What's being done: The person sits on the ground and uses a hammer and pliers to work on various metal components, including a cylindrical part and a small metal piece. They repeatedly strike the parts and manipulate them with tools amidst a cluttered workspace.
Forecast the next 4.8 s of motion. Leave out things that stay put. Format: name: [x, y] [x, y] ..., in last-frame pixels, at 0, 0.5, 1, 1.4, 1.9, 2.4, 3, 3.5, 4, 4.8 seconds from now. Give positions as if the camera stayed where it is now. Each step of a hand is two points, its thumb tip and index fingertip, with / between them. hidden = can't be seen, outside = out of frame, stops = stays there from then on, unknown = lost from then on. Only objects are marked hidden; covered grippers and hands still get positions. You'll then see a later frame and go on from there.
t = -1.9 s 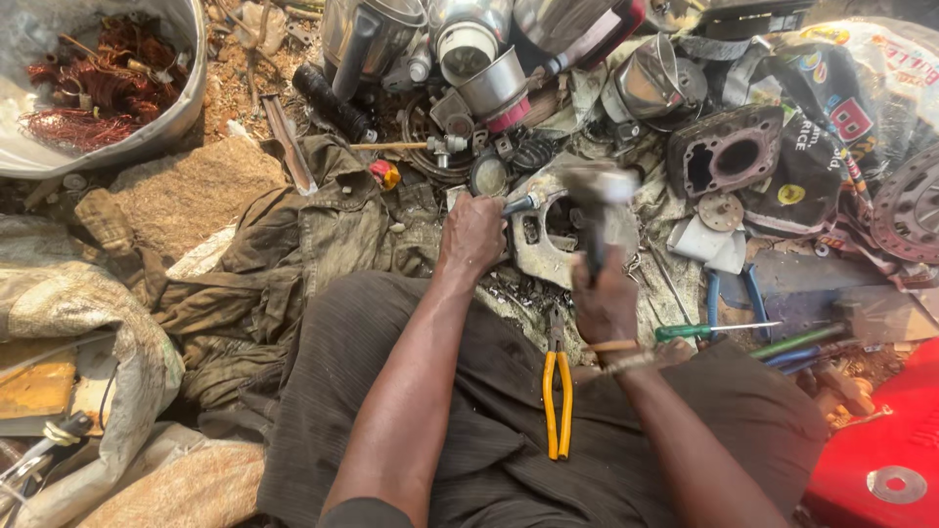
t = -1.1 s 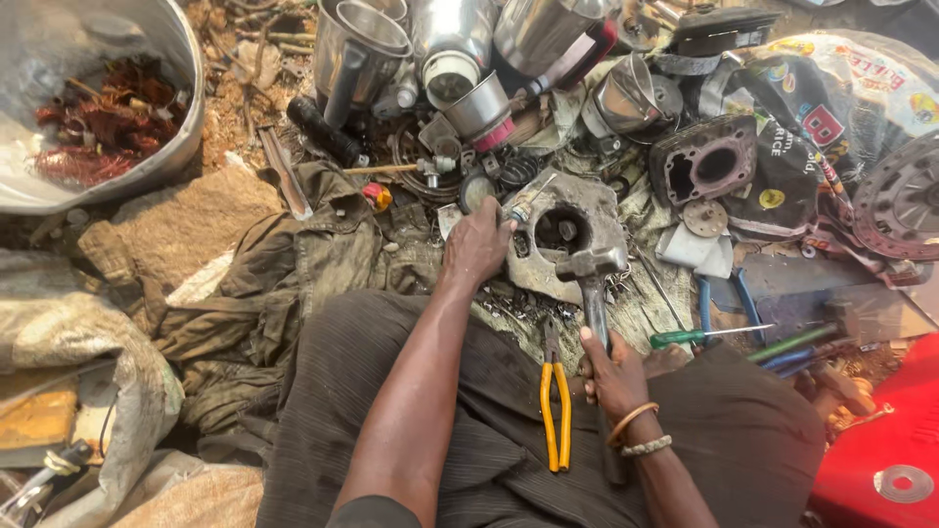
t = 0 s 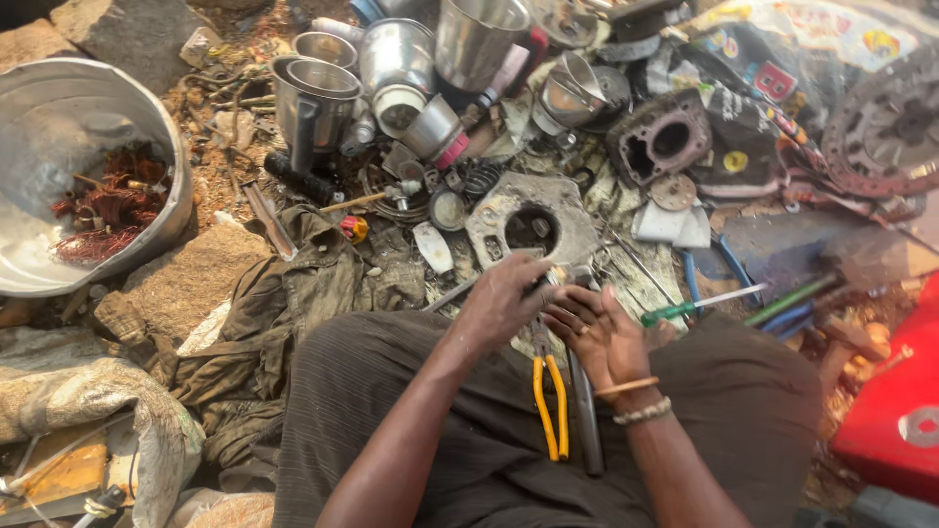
blue and black screwdriver: hidden [601, 278] [611, 291] [622, 280] [588, 303] [560, 299] [557, 298] [549, 306] [543, 311] [521, 370]
small metal component: [550, 279] [593, 289] [608, 288] [605, 287] [605, 291] [591, 308] [590, 310] [595, 299] [600, 309] [604, 311]
left hand: [570, 286]/[564, 266] [612, 303]/[603, 273] [612, 305]/[618, 270] [598, 308]/[610, 279] [601, 312]/[597, 278] [604, 302]/[580, 292] [593, 297]/[573, 296] [596, 292]/[584, 292] [587, 289]/[578, 292] [519, 287]/[518, 294]
right hand: [620, 280]/[583, 286] [644, 270]/[594, 274] [610, 292]/[597, 270] [600, 297]/[589, 269] [612, 302]/[592, 273] [577, 315]/[571, 283] [581, 323]/[573, 284] [608, 299]/[591, 287] [628, 296]/[598, 289] [664, 273]/[596, 278]

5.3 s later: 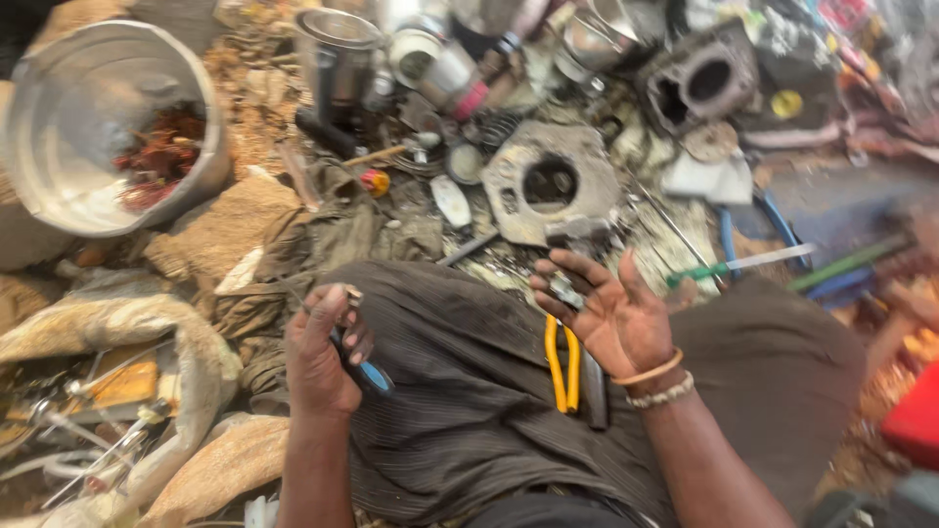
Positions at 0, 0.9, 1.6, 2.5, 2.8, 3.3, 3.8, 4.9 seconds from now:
blue and black screwdriver: [359, 364] [427, 344] [466, 352] [474, 354] [482, 358] [433, 369] [242, 266] [423, 359]
small metal component: [565, 290] [498, 339] [514, 349] [519, 349] [526, 353] [554, 345] [581, 343] [516, 345]
small brass fragment: [352, 295] [439, 347] hidden hidden hidden [437, 333] hidden hidden
left hand: [332, 293]/[342, 295] [474, 343]/[470, 333] [496, 355]/[498, 335] [510, 367]/[509, 330] [508, 370]/[510, 334] [410, 319]/[439, 311] [183, 209]/[213, 211] [475, 355]/[472, 339]
right hand: [630, 256]/[559, 263] [504, 354]/[496, 306] [514, 364]/[511, 307] [536, 350]/[524, 333] [540, 348]/[523, 337] [566, 327]/[547, 323] [594, 326]/[572, 325] [577, 298]/[504, 302]

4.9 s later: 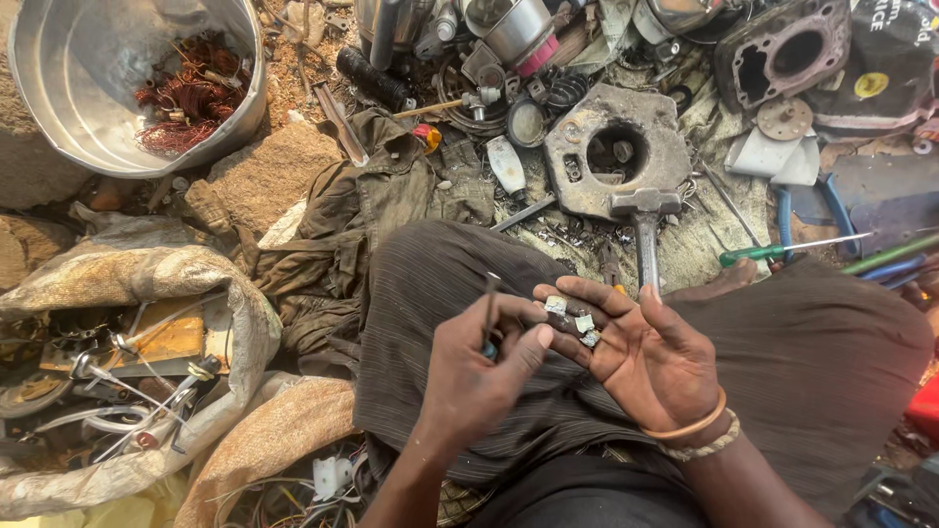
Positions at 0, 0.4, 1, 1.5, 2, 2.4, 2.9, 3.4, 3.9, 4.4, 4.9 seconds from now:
blue and black screwdriver: [489, 337] [595, 356] [599, 348] [583, 336] [289, 178] outside [350, 301] [455, 320] [631, 273] [778, 233] [791, 215]
small metal component: [584, 327] [590, 347] [590, 350] [585, 334] [601, 331] [611, 334] [625, 295] hidden hidden hidden hidden
left hand: [543, 335]/[539, 319] [562, 351]/[585, 318] [568, 344]/[581, 326] [572, 349]/[571, 333] [322, 188]/[328, 193] outside [391, 263]/[413, 262] [495, 305]/[509, 325] [505, 269]/[546, 276] [588, 320]/[590, 293] [487, 172]/[510, 157]
right hand: [655, 285]/[569, 284] [675, 287]/[563, 294] [664, 288]/[556, 296] [644, 277]/[553, 290] [654, 284]/[578, 299] [648, 300]/[593, 303] [636, 273]/[615, 277] outside [562, 268]/[541, 260] [759, 228]/[758, 225] [773, 215]/[786, 216]

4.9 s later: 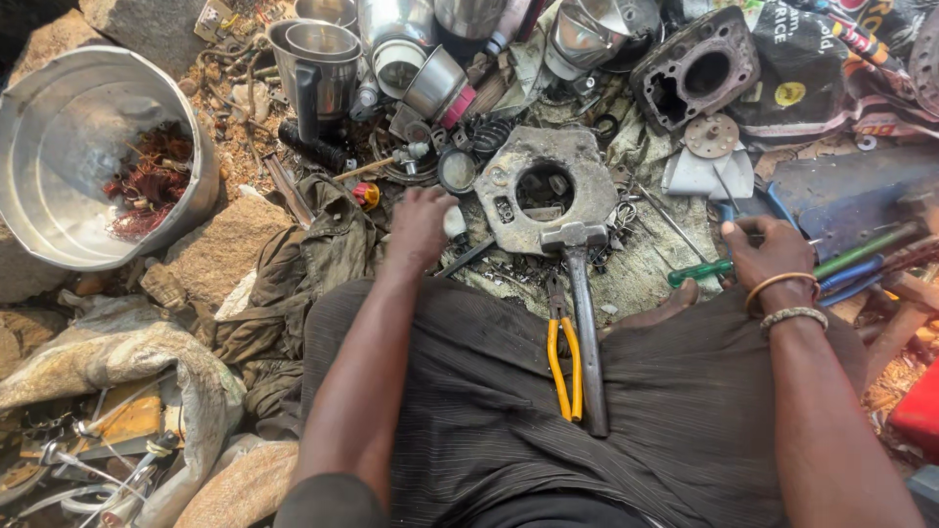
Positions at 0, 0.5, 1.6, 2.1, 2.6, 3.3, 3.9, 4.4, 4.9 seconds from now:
steel hammer: [582, 315] [582, 315] [592, 169] [569, 196] [564, 210] [594, 158] [567, 205] [562, 198] [559, 191]
white plastic part: [453, 221] [467, 204] [501, 174] [502, 176] [497, 186] [501, 185] [500, 188] stops
left hand: [439, 215]/[461, 198] [480, 206]/[462, 198] [489, 189]/[493, 181] [501, 183]/[496, 184] [504, 180]/[496, 186] [504, 184]/[496, 185] [501, 188]/[497, 192] [500, 189]/[494, 188] [499, 185]/[491, 181]
right hand: [731, 226]/[747, 224] [677, 263]/[693, 257] [585, 229]/[596, 224] [568, 243]/[578, 255] [573, 241]/[595, 244] [589, 226]/[610, 218] [572, 238]/[587, 246] stops

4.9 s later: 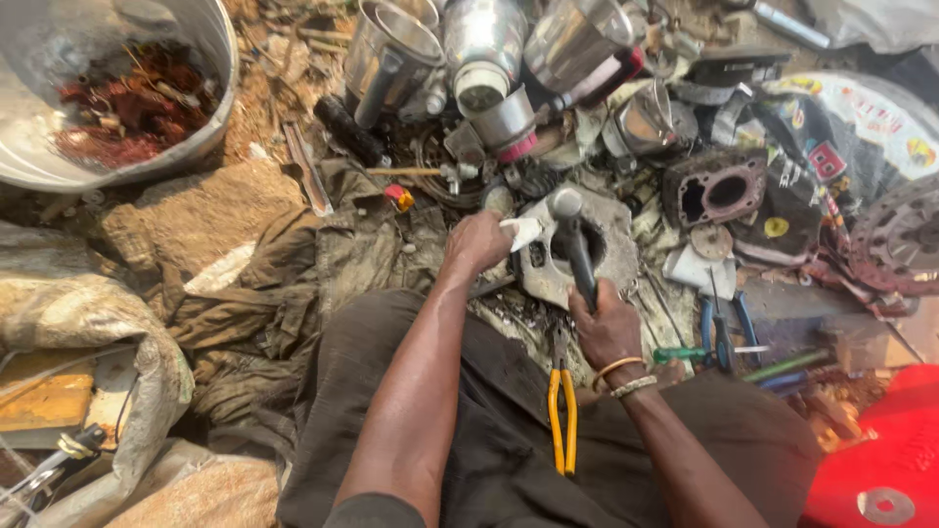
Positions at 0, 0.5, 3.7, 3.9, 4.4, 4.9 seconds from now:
steel hammer: [577, 249] [616, 252] [597, 368] stops
valve with brass tube: [446, 173] [446, 173] [446, 173] [446, 173] [446, 173] [427, 175]
right hand: [576, 292]/[588, 305] [599, 294]/[617, 313] [572, 371]/[571, 364] [590, 384]/[596, 363] [610, 327]/[611, 319] [608, 329]/[606, 322]

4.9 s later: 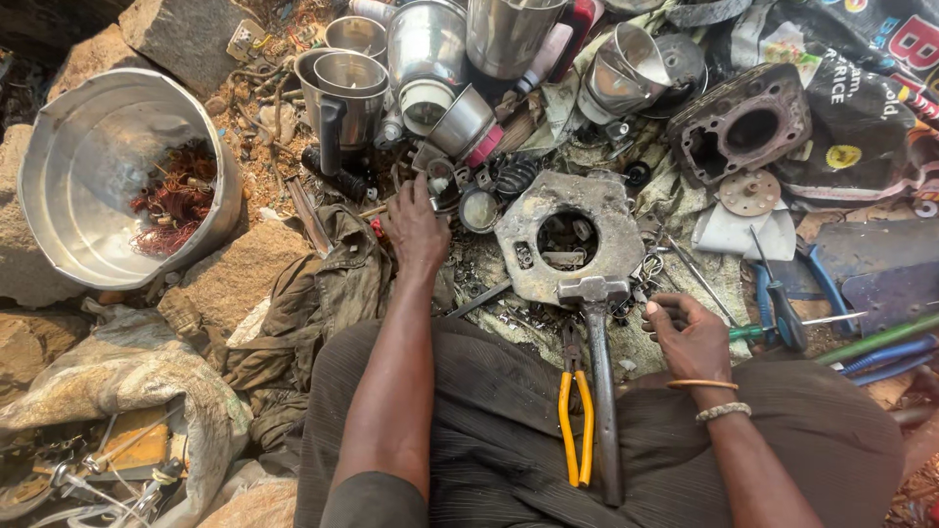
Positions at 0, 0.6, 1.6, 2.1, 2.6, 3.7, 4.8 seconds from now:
blue and black screwdriver: [781, 301] [781, 301] [766, 304] [737, 310] stops
valve with brass tube: [430, 186] [534, 264] [521, 240] [527, 241] [538, 241] [592, 343] [587, 330]
dark blue-handled pliers: [889, 362] [889, 362] [889, 362] [889, 362] hidden [618, 341] [630, 342]
left hand: [443, 218]/[421, 179] [544, 292]/[529, 239] [544, 262]/[521, 225] [550, 264]/[530, 230] [561, 265]/[544, 216] [620, 372]/[600, 311] [618, 337]/[579, 328]
right hand: [650, 309]/[651, 301] [663, 302]/[663, 294] [770, 290]/[790, 292] [756, 298]/[780, 301] [858, 340]/[897, 351] [611, 368]/[607, 325] [614, 368]/[632, 320]

